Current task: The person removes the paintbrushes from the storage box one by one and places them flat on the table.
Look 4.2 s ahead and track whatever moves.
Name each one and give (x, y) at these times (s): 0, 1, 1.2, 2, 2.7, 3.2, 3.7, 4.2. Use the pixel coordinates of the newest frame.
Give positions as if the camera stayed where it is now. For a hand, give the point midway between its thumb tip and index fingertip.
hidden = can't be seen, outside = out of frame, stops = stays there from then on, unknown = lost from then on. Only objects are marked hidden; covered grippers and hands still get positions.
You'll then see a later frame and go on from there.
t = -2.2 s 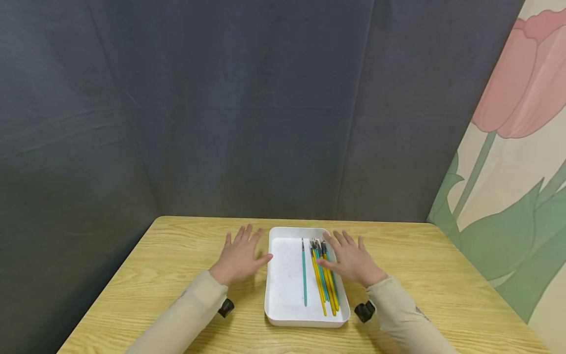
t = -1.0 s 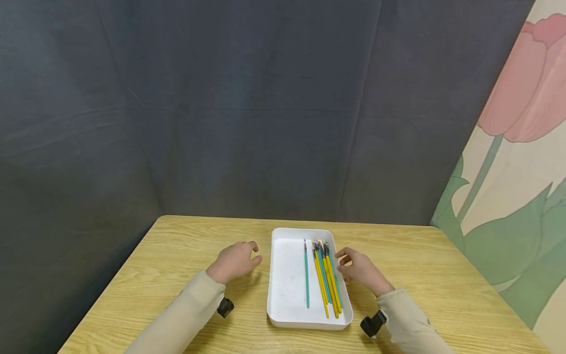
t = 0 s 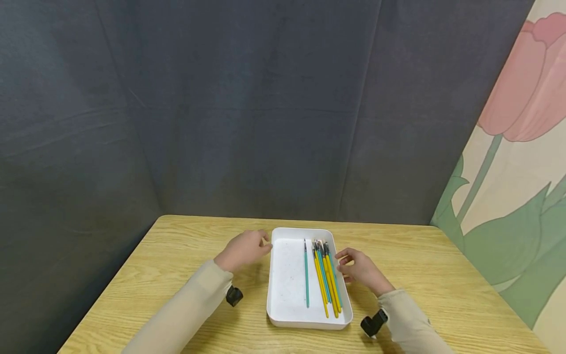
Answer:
thin teal paintbrush: (307, 274) (307, 274) (307, 274) (307, 274) (308, 275) (307, 274) (305, 274) (301, 257)
left hand: (278, 244) (312, 258) (314, 262) (315, 264) (315, 265) (312, 266) (312, 263) (309, 245)

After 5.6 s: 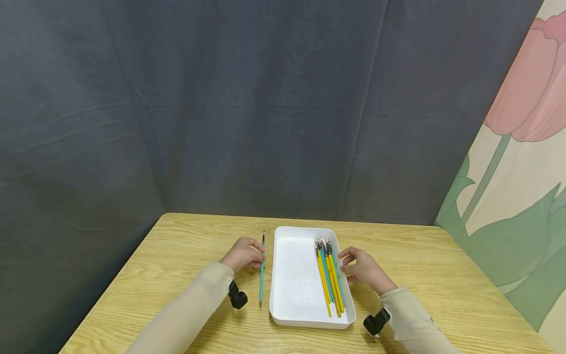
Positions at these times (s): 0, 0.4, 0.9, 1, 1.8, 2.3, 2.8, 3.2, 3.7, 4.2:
thin teal paintbrush: (262, 268) (260, 271) (262, 272) (262, 272) (261, 274) (260, 273) (262, 281) stops
left hand: (270, 257) (270, 260) (271, 263) (271, 263) (271, 264) (272, 264) (272, 252) (288, 241) (317, 246) (326, 259)

